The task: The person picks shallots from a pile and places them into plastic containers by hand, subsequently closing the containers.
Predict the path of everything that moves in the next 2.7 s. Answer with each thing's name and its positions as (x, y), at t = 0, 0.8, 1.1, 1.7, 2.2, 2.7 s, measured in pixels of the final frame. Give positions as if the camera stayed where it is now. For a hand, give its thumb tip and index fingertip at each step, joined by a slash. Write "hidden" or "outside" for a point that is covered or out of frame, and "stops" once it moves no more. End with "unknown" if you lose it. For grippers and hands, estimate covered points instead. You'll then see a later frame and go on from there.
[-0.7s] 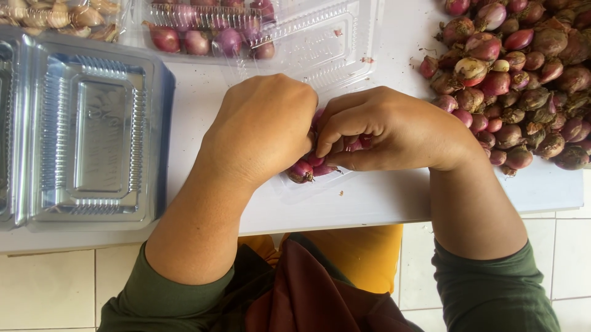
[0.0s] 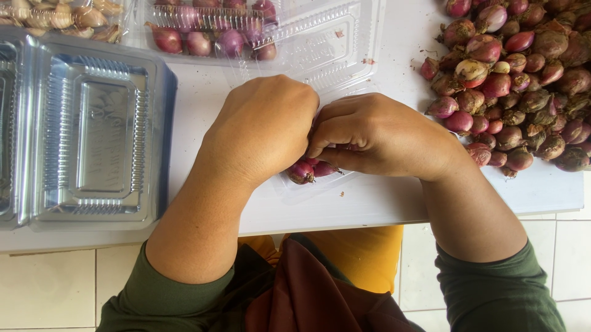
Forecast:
clear plastic clamshell container with shallots: (312, 101) (312, 101) (312, 101) (312, 101) (331, 112) (340, 124)
left hand: (292, 126)/(291, 133) (297, 124)/(295, 145) (330, 118)/(307, 128) (348, 141)/(335, 123) (350, 127)/(348, 135) (305, 9)/outside
right hand: (311, 158)/(308, 161) (359, 83)/(363, 85) (377, 37)/outside (382, 55)/(376, 24) (376, 60)/(392, 33) (386, 74)/(414, 26)

